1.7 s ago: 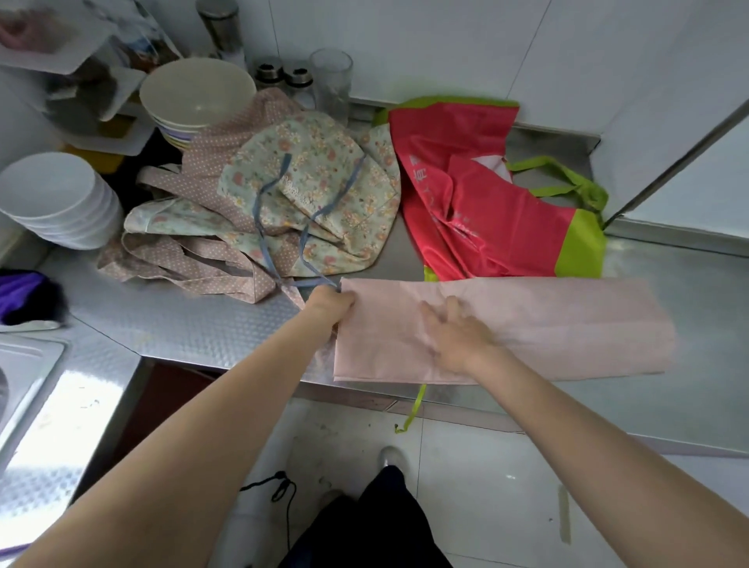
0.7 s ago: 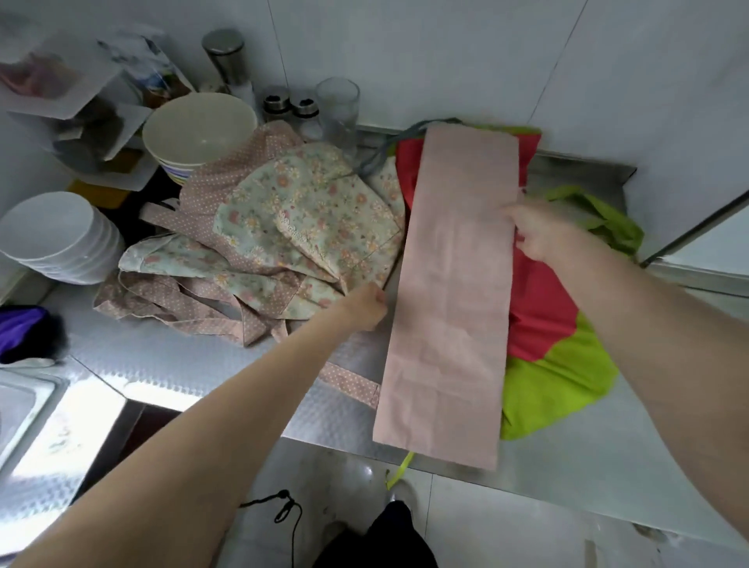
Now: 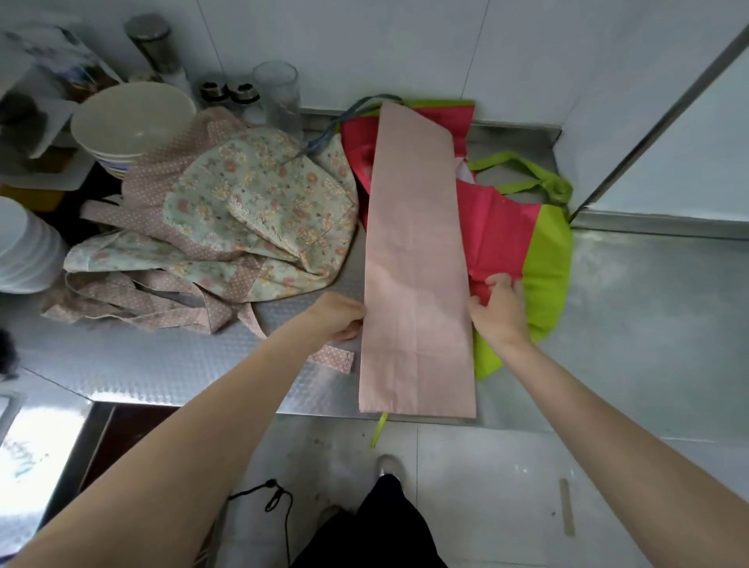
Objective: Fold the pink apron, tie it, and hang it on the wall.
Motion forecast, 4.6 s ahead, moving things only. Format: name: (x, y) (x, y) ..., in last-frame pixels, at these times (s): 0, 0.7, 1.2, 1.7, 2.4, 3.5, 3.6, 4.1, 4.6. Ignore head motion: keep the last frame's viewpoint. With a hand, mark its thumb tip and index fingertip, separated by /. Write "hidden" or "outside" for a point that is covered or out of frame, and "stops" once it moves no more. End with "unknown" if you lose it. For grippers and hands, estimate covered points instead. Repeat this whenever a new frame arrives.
pink apron with blue straps: (415, 263) (420, 272) (419, 273) (418, 267) (411, 262) (410, 250) (409, 258) (401, 287) (403, 288)
left hand: (361, 315)/(361, 322) (363, 342)/(361, 337) (366, 366)/(388, 348) (361, 361)/(349, 372) (355, 344)/(346, 362) (355, 321)/(346, 335) (353, 318)/(340, 334) (344, 340)/(334, 359) (383, 391)/(393, 337)
right hand: (475, 297)/(487, 285) (425, 382)/(429, 340) (431, 428)/(412, 363) (428, 369)/(454, 381) (451, 330)/(450, 338) (434, 344)/(431, 331) (439, 336)/(435, 338) (436, 339)/(449, 370) (417, 364)/(431, 324)

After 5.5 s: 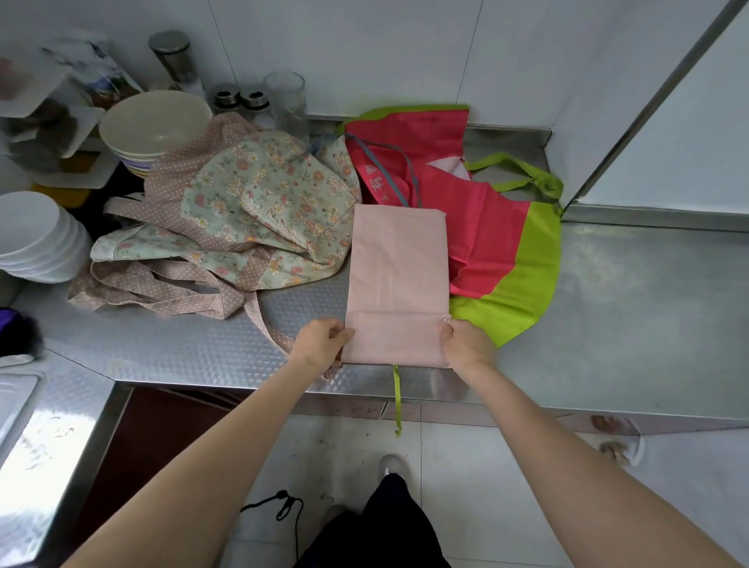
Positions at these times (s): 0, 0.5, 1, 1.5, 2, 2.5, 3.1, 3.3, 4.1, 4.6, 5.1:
pink apron with blue straps: (398, 287) (396, 287) (392, 289) (390, 295) (389, 294) (386, 304) (383, 336) (381, 334) (383, 335) (374, 336) (386, 345)
left hand: (349, 327)/(343, 341) (393, 367)/(404, 319) (358, 339)/(354, 329) (350, 316)/(342, 337) (380, 352)/(397, 311) (363, 332)/(347, 326) (345, 306)/(327, 308) (346, 302)/(327, 303) (376, 304)/(370, 300) (369, 333)/(348, 302) (355, 315)/(324, 318)
right hand: (445, 316)/(442, 335) (448, 330)/(456, 311) (430, 345)/(422, 324) (429, 307)/(435, 320) (423, 310)/(438, 285) (421, 346)/(414, 316) (415, 310)/(420, 340) (416, 300)/(421, 318) (394, 328)/(402, 306) (381, 330)/(402, 313) (398, 321)/(396, 310)

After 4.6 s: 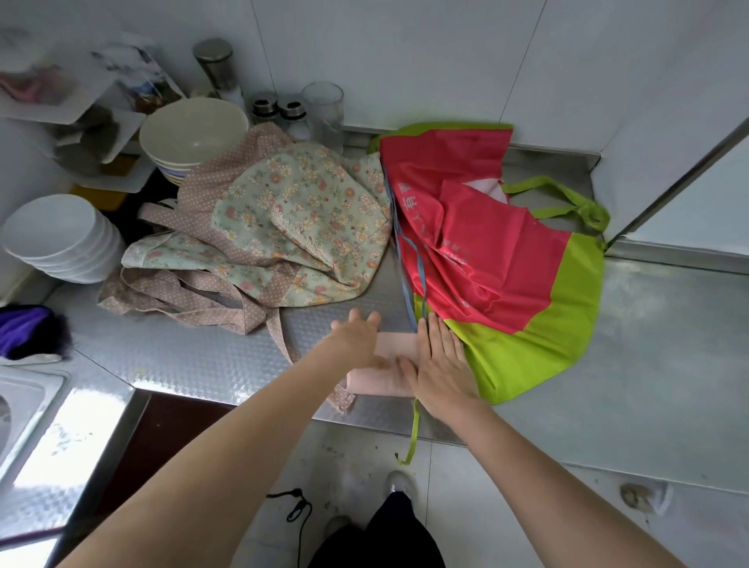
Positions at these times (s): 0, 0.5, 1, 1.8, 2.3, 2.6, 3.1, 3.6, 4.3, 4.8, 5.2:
pink apron with blue straps: (394, 364) (406, 375) (405, 380) (422, 384) (424, 408) (426, 400) (414, 362) (381, 263) (444, 288) (457, 291) (448, 297)
left hand: (389, 361)/(370, 325) (377, 342)/(345, 340) (374, 362)/(361, 378) (385, 356)/(386, 352) (422, 378)/(408, 369) (416, 368)/(401, 375) (388, 320)/(384, 333) (348, 242)/(352, 257) (416, 224)/(426, 250) (438, 238)/(422, 251) (419, 244)/(433, 248)
right hand: (402, 361)/(425, 341) (421, 352)/(420, 340) (400, 341)/(389, 338) (437, 328)/(445, 345) (410, 347)/(427, 359) (418, 300)/(419, 309) (469, 146)/(469, 168) outside/(485, 67) (484, 201)/(476, 212) (478, 121)/(466, 159) (457, 243)/(475, 249)

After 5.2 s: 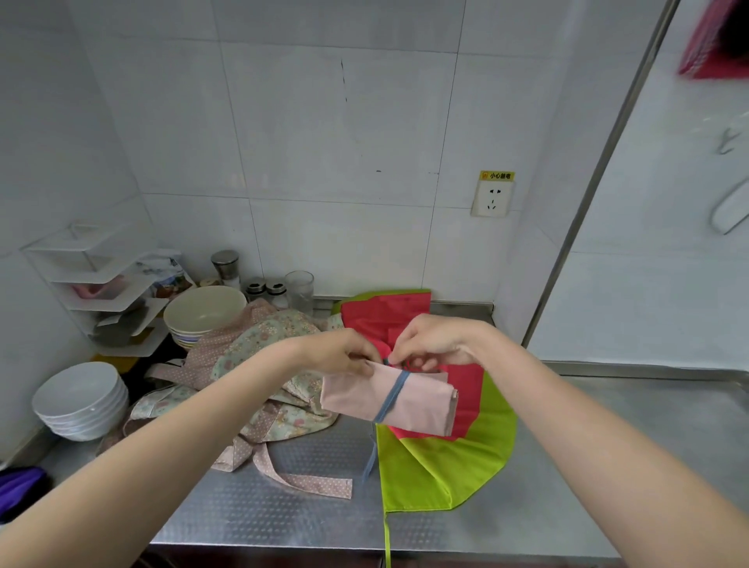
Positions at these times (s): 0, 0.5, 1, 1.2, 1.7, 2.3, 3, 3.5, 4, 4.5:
pink apron with blue straps: (390, 398) (389, 392) (398, 343) (360, 278) (373, 371) (388, 470) (394, 478) (395, 472) (397, 464) (391, 465)
left hand: (369, 367)/(379, 370) (371, 364)/(378, 367) (375, 346)/(388, 342) (336, 292)/(349, 282) (339, 355)/(349, 360) (371, 445)/(373, 452) (385, 448)/(388, 443) (380, 383)/(387, 383) (378, 416)/(382, 414) (378, 402)/(382, 401)
right hand: (389, 363)/(398, 365) (391, 267)/(392, 272) (435, 197)/(417, 209) (449, 269)/(434, 289) (377, 255)/(380, 289) (383, 398)/(402, 414) (384, 412)/(376, 407) (366, 409)/(362, 412) (389, 409)/(376, 412) (396, 401)/(378, 385)

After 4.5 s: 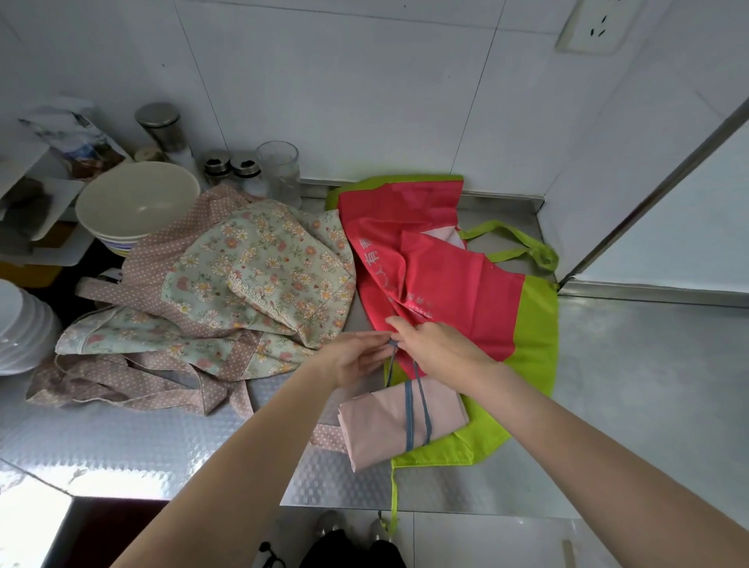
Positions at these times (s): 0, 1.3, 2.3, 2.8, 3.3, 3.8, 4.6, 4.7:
pink apron with blue straps: (403, 420) (393, 415) (391, 414) (394, 413) (393, 412) (394, 412) (380, 412) (382, 412)
left hand: (387, 339)/(392, 339) (378, 344)/(401, 325) (388, 325)/(385, 350) (370, 342)/(375, 346) (389, 316)/(390, 328) (385, 349)/(393, 349) (359, 334)/(364, 337) (362, 329)/(367, 337)
right hand: (413, 343)/(388, 320) (375, 335)/(370, 344) (416, 371)/(402, 345) (376, 346)/(369, 352) (386, 346)/(386, 350) (387, 338)/(384, 340) (372, 346)/(384, 357) (375, 349)/(386, 342)

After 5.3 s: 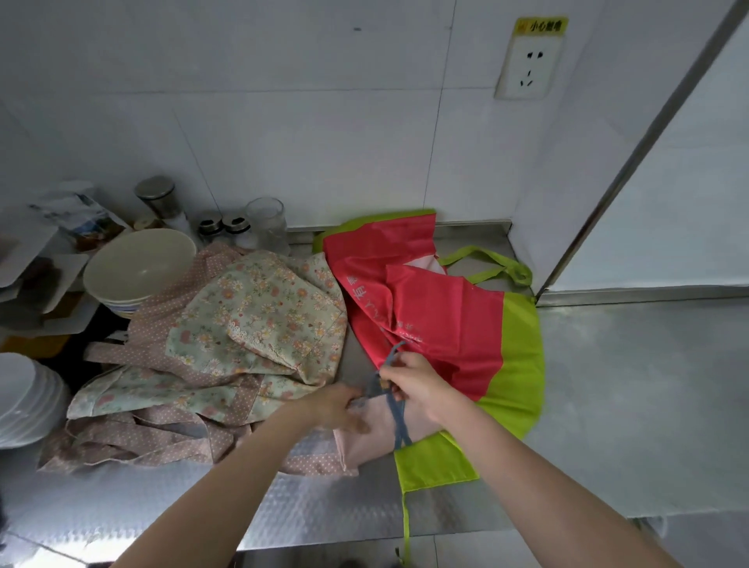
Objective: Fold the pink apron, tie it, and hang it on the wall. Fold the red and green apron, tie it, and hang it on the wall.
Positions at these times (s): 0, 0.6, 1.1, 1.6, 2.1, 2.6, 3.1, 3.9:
pink apron with blue straps: (387, 426) (456, 364) (627, 295) outside outside outside outside hidden
left hand: (369, 430)/(368, 405) (434, 354)/(434, 340) (585, 282)/(582, 273) outside outside unknown
right hand: (380, 375)/(381, 374) (468, 313)/(455, 274) (634, 230)/(637, 202) outside unknown

